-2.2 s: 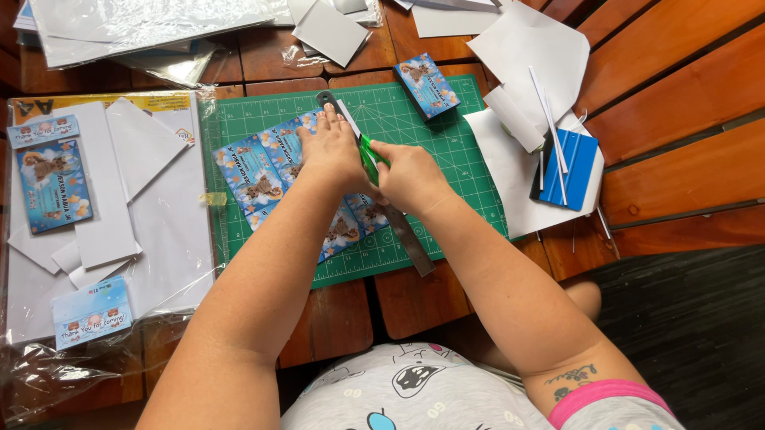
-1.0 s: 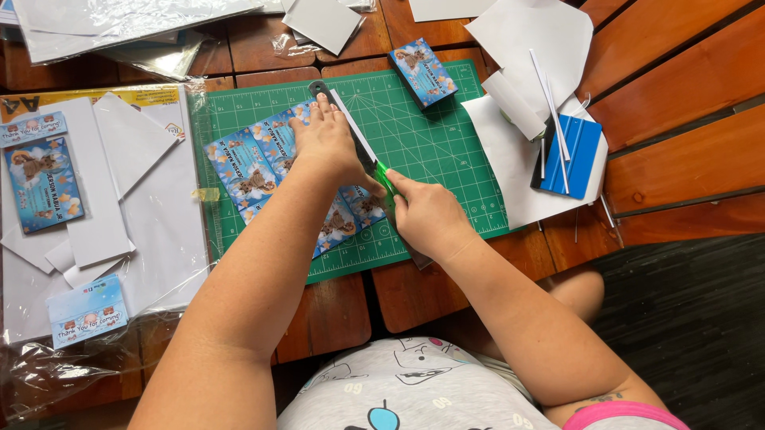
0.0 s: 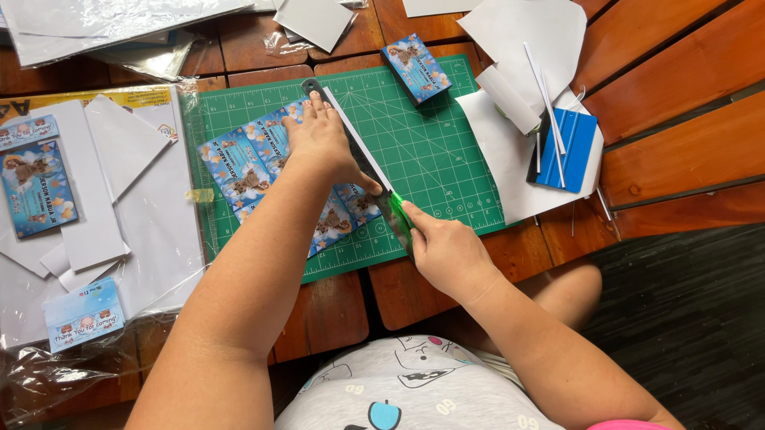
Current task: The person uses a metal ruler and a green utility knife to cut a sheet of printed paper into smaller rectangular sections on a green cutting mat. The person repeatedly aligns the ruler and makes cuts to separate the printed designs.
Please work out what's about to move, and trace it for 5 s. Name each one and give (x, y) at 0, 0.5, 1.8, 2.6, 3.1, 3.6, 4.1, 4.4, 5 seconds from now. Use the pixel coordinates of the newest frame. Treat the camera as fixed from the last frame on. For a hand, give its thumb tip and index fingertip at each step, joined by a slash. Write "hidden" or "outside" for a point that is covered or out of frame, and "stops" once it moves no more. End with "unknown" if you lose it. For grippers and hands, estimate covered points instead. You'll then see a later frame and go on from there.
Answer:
green utility knife: (400, 213) (406, 221) (331, 95) (338, 109) (360, 151) (379, 176) (393, 197) (401, 211) (429, 228)
left hand: (386, 194)/(328, 106) (386, 194)/(328, 106) (360, 163)/(330, 105) (340, 147)/(331, 104) (357, 177)/(327, 107) (384, 193)/(327, 106) stops
right hand: (420, 233)/(405, 206) (428, 244)/(412, 215) (348, 110)/(335, 88) (353, 119)/(337, 102) (379, 162)/(363, 140) (401, 193)/(382, 170) (416, 216)/(399, 191) (424, 232)/(406, 206) (453, 249)/(426, 224)

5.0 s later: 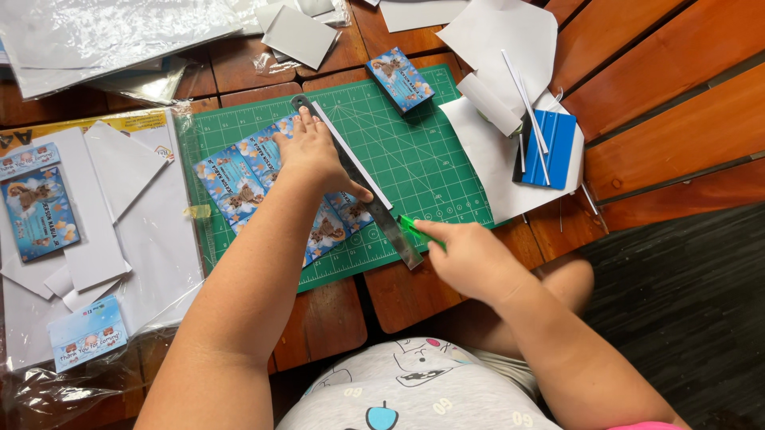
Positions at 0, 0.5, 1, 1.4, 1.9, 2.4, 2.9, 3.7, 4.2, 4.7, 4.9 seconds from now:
green utility knife: (418, 232) (367, 181) (368, 181) (366, 183) (393, 216) (385, 164) (380, 152) (334, 108) (325, 123) (344, 155) (352, 166)
left hand: (377, 202)/(317, 120) (376, 201)/(317, 122) (375, 201)/(317, 122) (373, 200)/(317, 121) (377, 202)/(317, 122) (373, 203)/(313, 123) (372, 199)/(313, 121) (371, 204)/(312, 121) (353, 185)/(313, 119) (362, 196)/(313, 121) (365, 199)/(312, 120)
right hand: (442, 250)/(416, 228) (389, 201)/(371, 175) (388, 200)/(371, 174) (385, 202)/(369, 175) (417, 230)/(395, 207) (380, 195)/(378, 187) (379, 185)/(380, 185) (344, 128)/(333, 95) (338, 137)/(326, 114) (360, 166)/(343, 144) (371, 178)/(353, 156)

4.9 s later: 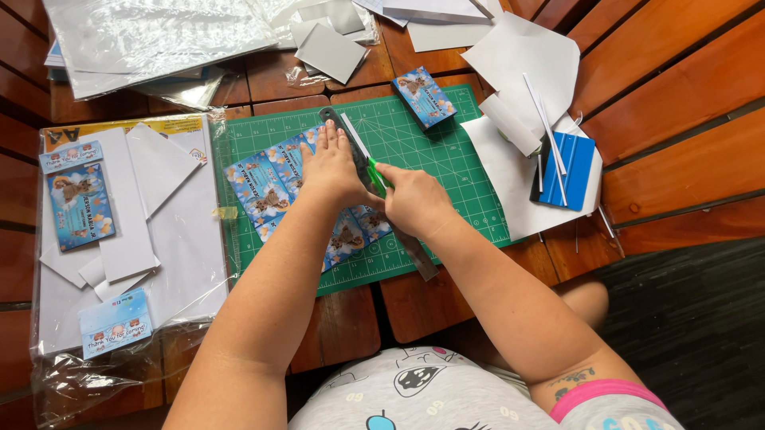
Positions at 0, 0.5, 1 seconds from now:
green utility knife: (377, 177) (439, 158) (413, 166)
metal ruler: (379, 195) (379, 194) (331, 214)
thin white paper strip: (371, 159) (371, 159) (396, 149)
left hand: (387, 209)/(340, 131) (396, 212)/(341, 133) (353, 227)/(291, 166)
right hand: (395, 189)/(377, 167) (445, 188)/(443, 168) (420, 189)/(424, 180)

